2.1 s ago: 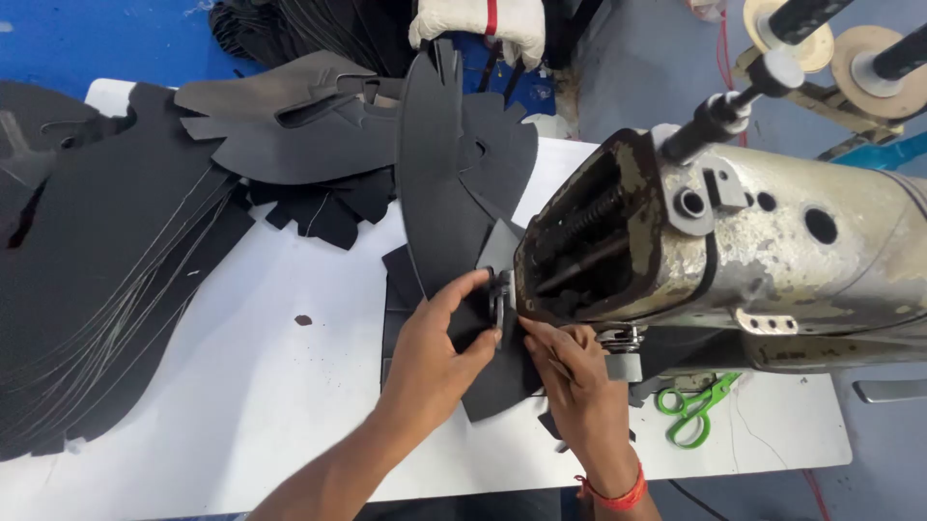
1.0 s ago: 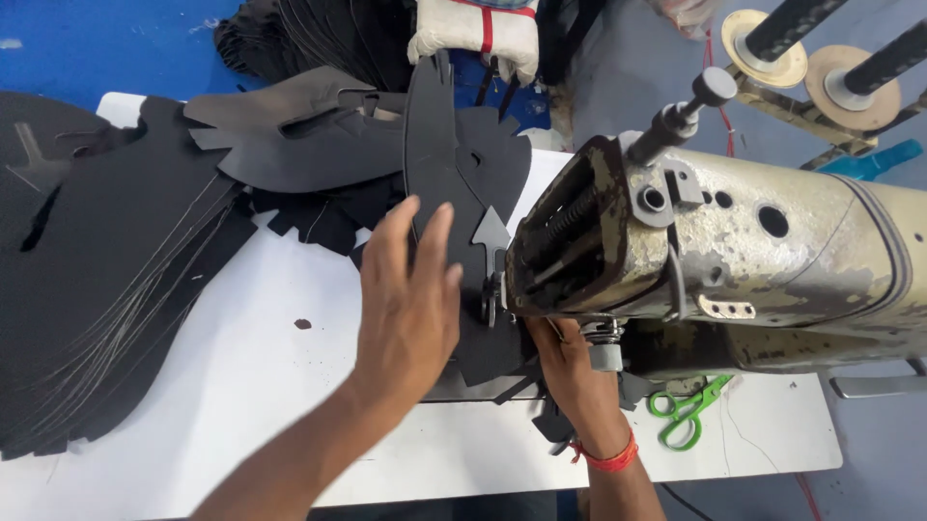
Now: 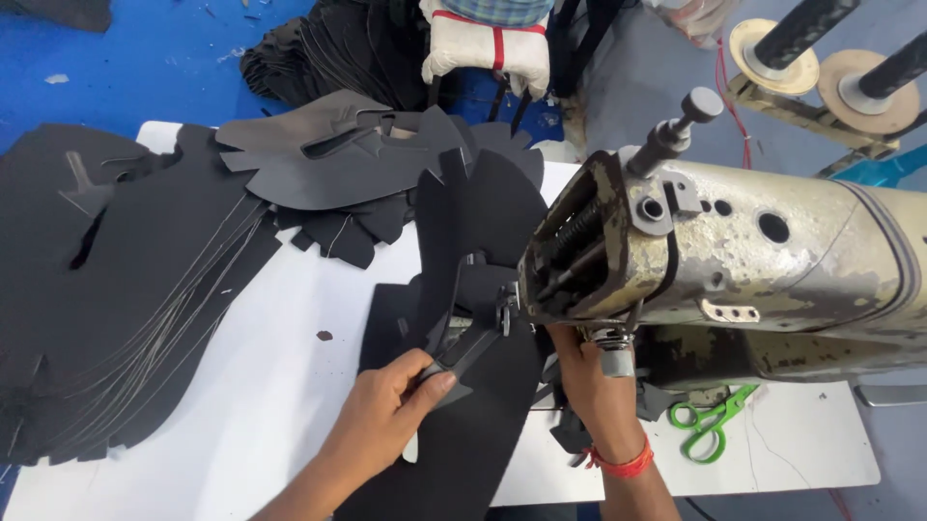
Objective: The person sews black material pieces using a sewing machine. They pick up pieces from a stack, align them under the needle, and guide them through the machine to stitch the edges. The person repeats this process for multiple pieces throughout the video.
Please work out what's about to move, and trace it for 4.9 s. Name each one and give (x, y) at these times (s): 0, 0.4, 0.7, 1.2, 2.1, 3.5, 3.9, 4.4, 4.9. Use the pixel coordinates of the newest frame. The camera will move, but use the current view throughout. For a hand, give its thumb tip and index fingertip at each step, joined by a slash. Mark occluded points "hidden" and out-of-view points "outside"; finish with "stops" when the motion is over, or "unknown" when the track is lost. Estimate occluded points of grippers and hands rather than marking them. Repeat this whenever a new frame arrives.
black shoe upper panel: (471, 405) (447, 410) (442, 405) (428, 415) (432, 422) (518, 425) (534, 419) (533, 400) (531, 387)
black shoe upper panel: (471, 217) (471, 217) (471, 217) (454, 253) (356, 226) (446, 190) stops
green-handled thread snips: hidden (584, 340) (585, 344) (549, 343) (472, 342) (585, 401) (606, 416) (611, 394) (572, 402)
left hand: (451, 378)/(435, 396) (417, 320)/(410, 321) (420, 286)/(421, 314) (414, 349)/(432, 332) (408, 348)/(412, 339) (485, 418)/(483, 379) (491, 436)/(484, 374) (493, 417)/(488, 362) (495, 378)/(490, 328)
right hand: (575, 334)/(552, 310) (560, 337)/(556, 319) (555, 333)/(559, 324) (603, 356)/(576, 349) (445, 332)/(483, 339) (547, 406)/(550, 366) (565, 416)/(564, 374) (576, 382)/(572, 365) (576, 347)/(578, 333)

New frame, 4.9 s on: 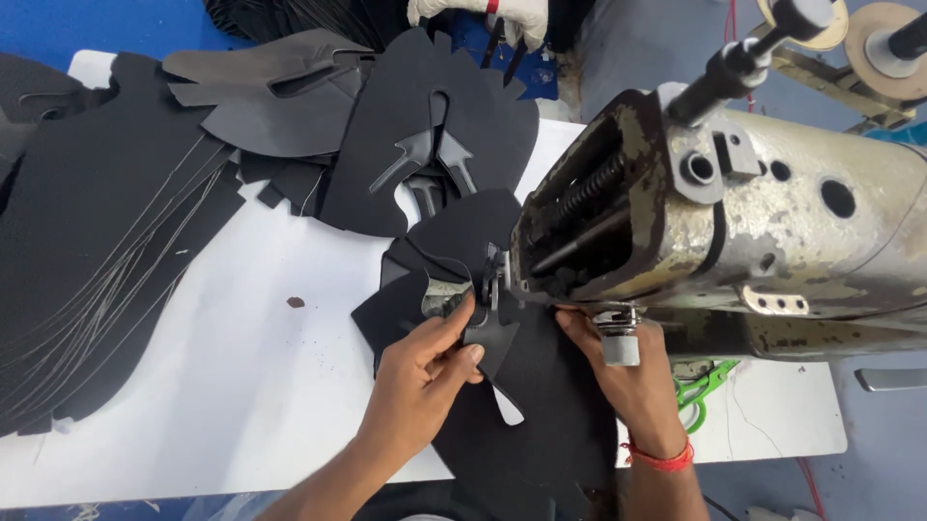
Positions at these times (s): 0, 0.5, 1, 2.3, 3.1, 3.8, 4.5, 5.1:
black shoe upper panel: (514, 362) (478, 364) (427, 326) (511, 351) (497, 305) (498, 301) (452, 315) (444, 264)
green-handled thread snips: (557, 378) (517, 385) (478, 392) (621, 376) hidden hidden hidden (536, 340)
left hand: (477, 352)/(473, 297) (466, 317)/(476, 261) (479, 257)/(497, 225) (478, 334)/(470, 335) (473, 300)/(460, 311) (467, 275)/(467, 272) (481, 266)/(459, 232) (450, 292)/(406, 248)
right hand: (564, 321)/(567, 305) (557, 328)/(556, 315) (448, 379)/(446, 366) (577, 372)/(579, 333) (607, 332)/(605, 325) (606, 317)/(608, 308) (658, 250)/(628, 238) (498, 330)/(510, 315)

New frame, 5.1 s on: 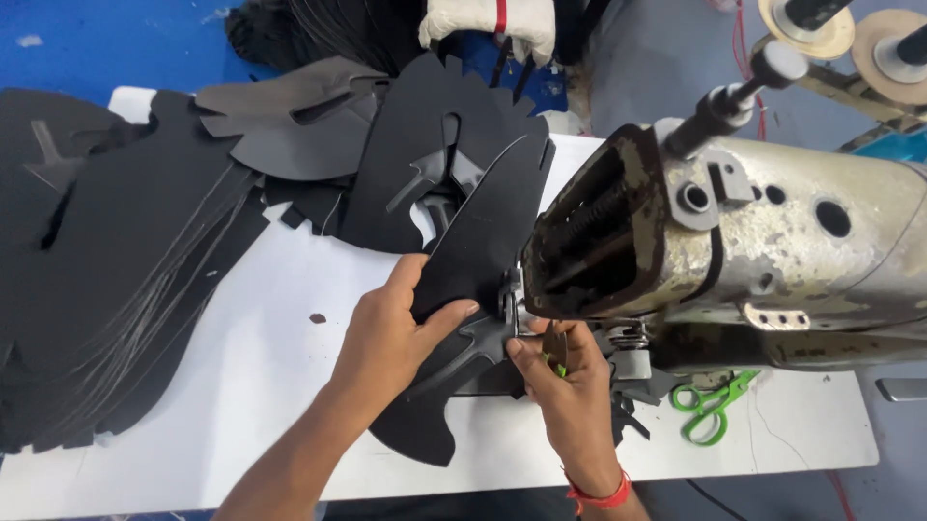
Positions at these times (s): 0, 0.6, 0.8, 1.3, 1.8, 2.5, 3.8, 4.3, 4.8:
black shoe upper panel: (463, 282) (481, 254) (489, 233) (494, 252) stops
black shoe upper panel: (94, 203) (94, 203) (94, 203) (94, 203) (94, 203) (94, 203) (92, 145) (335, 437) (438, 432)
grey arrow-shaped trim piece: hidden hidden hidden hidden hidden (634, 350) hidden hidden (737, 384)
green-handled thread snips: (556, 352) (558, 399) (557, 435) hidden hidden (653, 389) hidden hidden hidden
left hand: (471, 307)/(428, 266) (479, 277)/(436, 232) (478, 270)/(442, 235) (355, 414)/(356, 418) (412, 452)/(404, 446) (413, 440)/(404, 434) (139, 149)/(86, 113) (319, 468)/(308, 459) (509, 468)/(530, 429)
right hand: (519, 343)/(529, 328) (524, 383)/(526, 378) (530, 432)/(526, 420) (599, 316)/(602, 299) (615, 262)/(624, 240) (628, 373)/(634, 362) unknown

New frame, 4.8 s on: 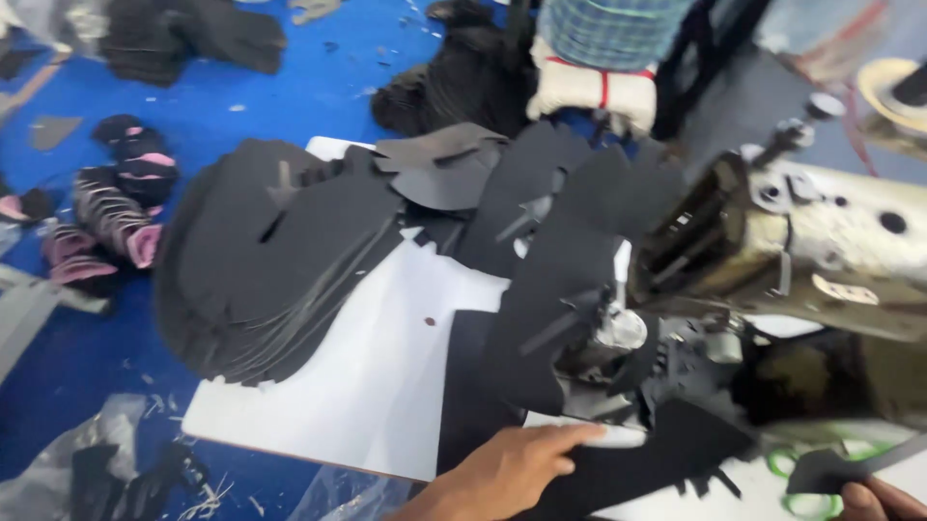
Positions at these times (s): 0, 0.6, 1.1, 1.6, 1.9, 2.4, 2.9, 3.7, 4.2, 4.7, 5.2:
black shoe upper panel: (500, 427) (535, 455) (530, 438) (524, 454) (537, 457) (521, 426) (515, 388) (499, 376) (505, 329) (528, 312) (517, 280)
grey arrow-shaped trim piece: (826, 470) (628, 440) (620, 433) (564, 432) (584, 440) (604, 426) (583, 361) (569, 350) (561, 325) (565, 314) (569, 304)
green-handled thread snips: hidden (672, 497) (656, 493) (658, 462) (691, 486) hidden hidden hidden hidden (611, 363) (613, 371)
left hand: (562, 478)/(585, 443) (582, 447)/(595, 409) (596, 461)/(604, 420) (538, 427)/(550, 401) (551, 430)/(574, 401) (569, 414)/(600, 385) (576, 341)/(575, 319) (558, 326)/(552, 303) (565, 296)/(568, 268) (586, 286)/(592, 265) (572, 362)/(554, 322)
right hand: (859, 494)/(860, 490) (629, 473)/(636, 465) (615, 466)/(619, 460) (627, 440)/(646, 438) (650, 460)/(680, 482) (693, 425)/(702, 398) (614, 367)/(623, 356) (620, 367)/(600, 343) (598, 360)/(599, 345) (576, 345)/(600, 373) (580, 350)/(600, 371)

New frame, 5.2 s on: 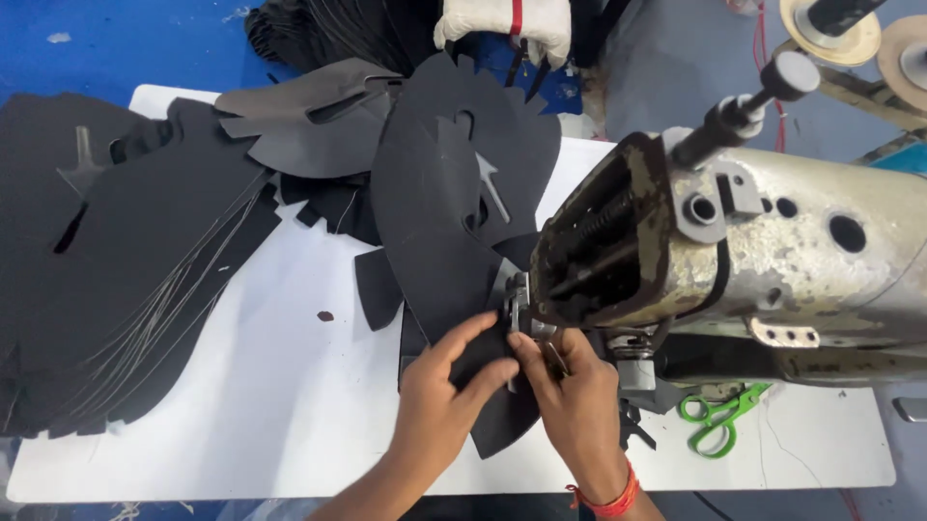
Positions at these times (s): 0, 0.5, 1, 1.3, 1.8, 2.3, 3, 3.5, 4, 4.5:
black shoe upper panel: (442, 268) (450, 268) (455, 264) (458, 268) (457, 264) (460, 257) (465, 241) (476, 229) (495, 246) (440, 330)
grey arrow-shaped trim piece: (504, 289) (512, 297) (517, 293) (517, 295) (519, 293) (518, 279) (513, 253) (519, 244) (496, 272) (474, 296)
green-handled thread snips: (555, 359) (565, 384) (561, 395) (566, 389) (595, 413) (595, 398) (589, 359) (581, 352) (569, 360) hidden
left hand: (509, 363)/(488, 313) (513, 359)/(499, 315) (512, 351)/(503, 308) (516, 363)/(503, 323) (518, 363)/(506, 320) (516, 346)/(504, 298) (507, 337)/(501, 263) (497, 319)/(510, 248) (496, 248)/(493, 172) (464, 277)/(436, 276)
right hand: (519, 340)/(540, 358) (536, 364)/(528, 337) (536, 369)/(526, 330) (538, 372)/(536, 332) (550, 392)/(555, 363) (552, 374)/(556, 347) (548, 343)/(555, 330) (546, 332)/(553, 321) (542, 338)/(555, 331) (564, 335)/(558, 322)

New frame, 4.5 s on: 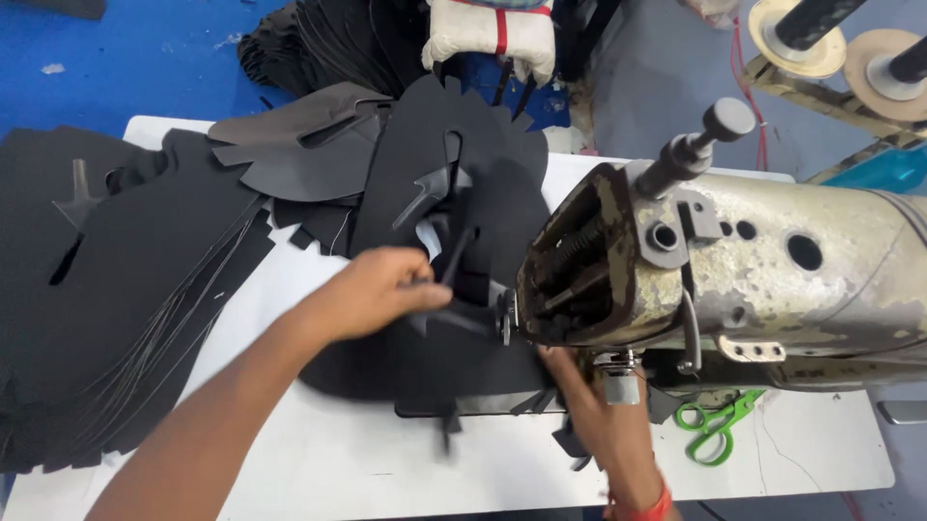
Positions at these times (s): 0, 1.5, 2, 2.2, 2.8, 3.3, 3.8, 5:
black shoe upper panel: (492, 253) (354, 293) (311, 259) (353, 268) (401, 299) (398, 288) (411, 250) (385, 123)
black shoe upper panel: (427, 355) (441, 461) (415, 467) (425, 459) (423, 468) (424, 467) (424, 448) (442, 421)
grey arrow-shaped trim piece: (461, 318) (448, 374) hidden hidden hidden hidden hidden hidden
green-handled thread snips: hidden (550, 444) (476, 401) (481, 394) hidden hidden (481, 370) (523, 437)
left hand: (449, 301)/(423, 300) (419, 368)/(405, 358) (399, 364)/(396, 377) (411, 371)/(406, 371) (414, 366)/(412, 371) (413, 368)/(415, 370) (415, 362)/(423, 356) (406, 272)/(396, 256)
right hand: (551, 353)/(546, 340) (510, 448)/(548, 406) (443, 394)/(484, 388) (446, 383)/(484, 384) (445, 366)/(481, 357) (446, 367)/(480, 356) (449, 371)/(483, 355) (483, 433)/(514, 416)

